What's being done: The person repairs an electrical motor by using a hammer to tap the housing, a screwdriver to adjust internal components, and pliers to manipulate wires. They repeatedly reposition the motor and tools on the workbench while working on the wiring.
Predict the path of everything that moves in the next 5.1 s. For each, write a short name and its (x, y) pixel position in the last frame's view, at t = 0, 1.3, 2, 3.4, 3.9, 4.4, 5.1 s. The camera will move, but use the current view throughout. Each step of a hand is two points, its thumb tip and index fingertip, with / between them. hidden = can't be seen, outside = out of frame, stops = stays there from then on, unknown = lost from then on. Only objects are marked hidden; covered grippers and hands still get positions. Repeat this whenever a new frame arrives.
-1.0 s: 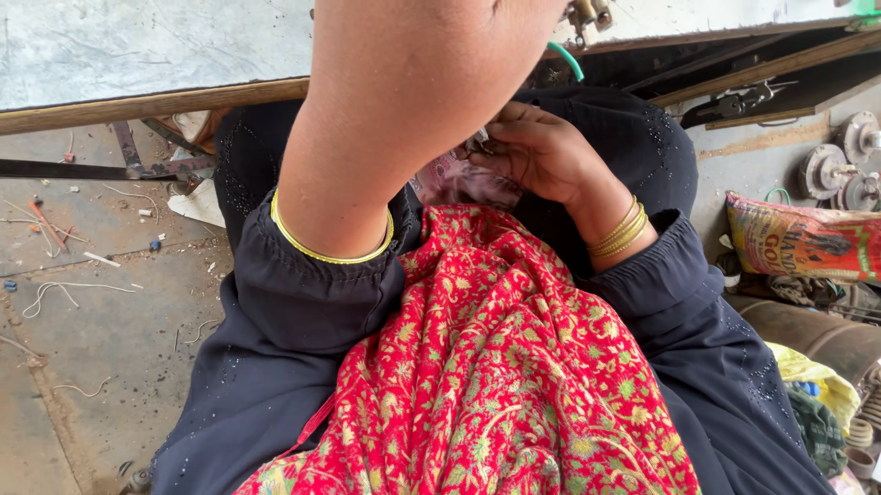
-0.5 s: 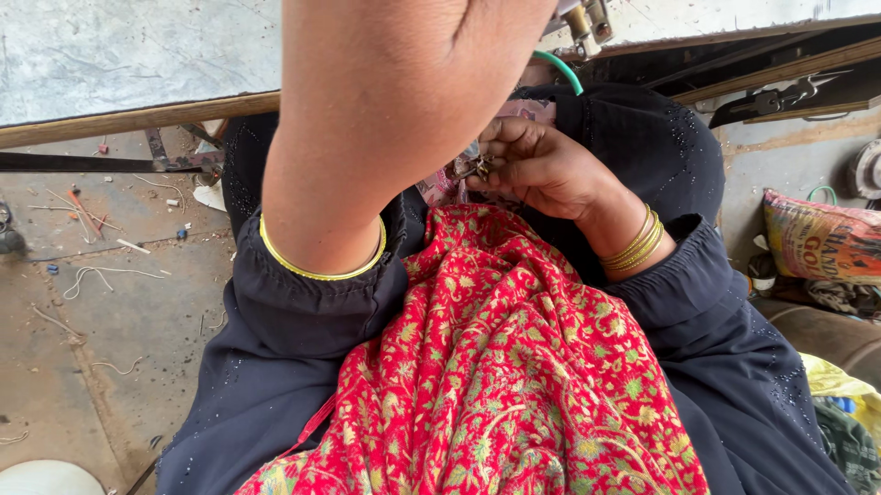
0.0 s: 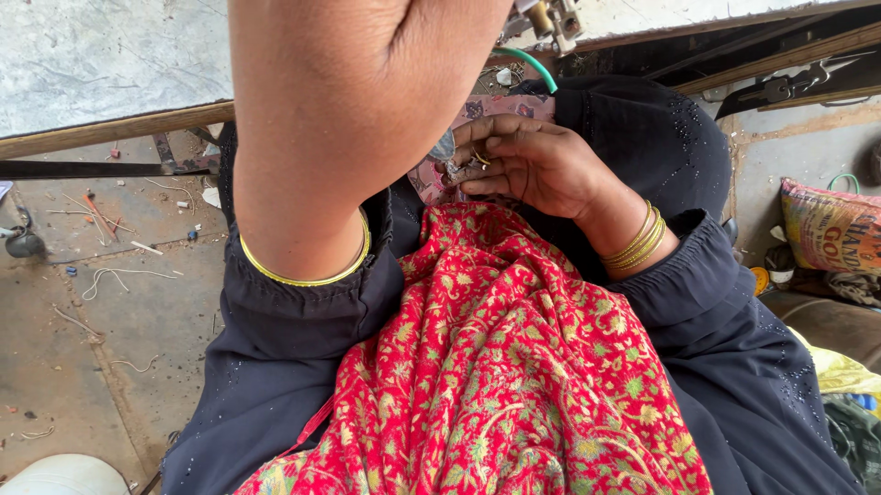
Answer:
small brass scrap pieces: (475, 159) (564, 123) (623, 126) outside hidden hidden hidden
left hand: outside/(442, 10) (649, 226)/(737, 159) (622, 117)/(627, 109) (707, 108)/(736, 76) (725, 110)/(731, 98) (754, 115)/(762, 108) (725, 190)/(728, 149)
right hand: (498, 142)/(460, 137) (602, 105)/(545, 89) (652, 114)/(612, 69) outside unknown

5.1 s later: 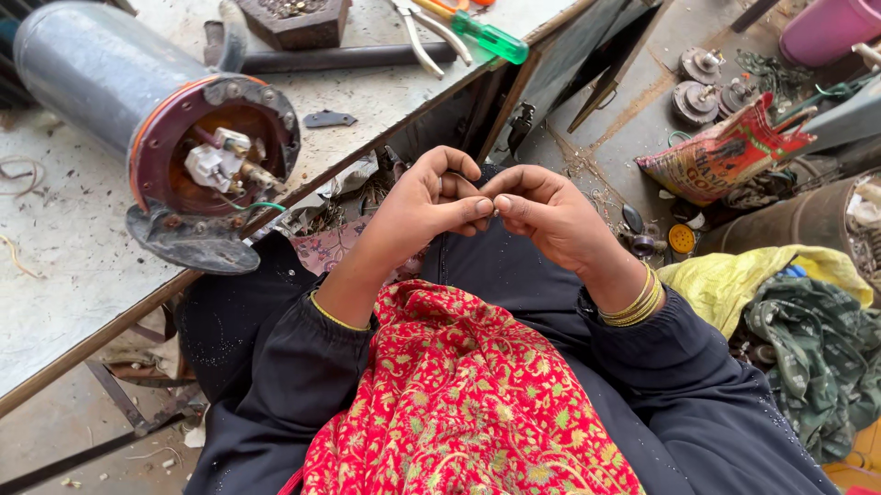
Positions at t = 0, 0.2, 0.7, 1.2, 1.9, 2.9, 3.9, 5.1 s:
short thin wire with metal terminal: (491, 206) (489, 201) (477, 177) (453, 155) hidden hidden hidden hidden
left hand: (483, 202)/(475, 176) (486, 201)/(480, 183) (462, 181)/(467, 171) (444, 172)/(449, 149) (425, 145)/(433, 152) (431, 163)/(441, 150) (437, 197)/(425, 149) (372, 295)/(375, 292)
right hand: (504, 198)/(492, 191) (498, 192)/(495, 193) (480, 172)/(481, 175) (457, 138)/(455, 138) (706, 101)/(690, 93) (479, 63)/(471, 73) (479, 91)/(481, 96) (377, 125)/(380, 125)

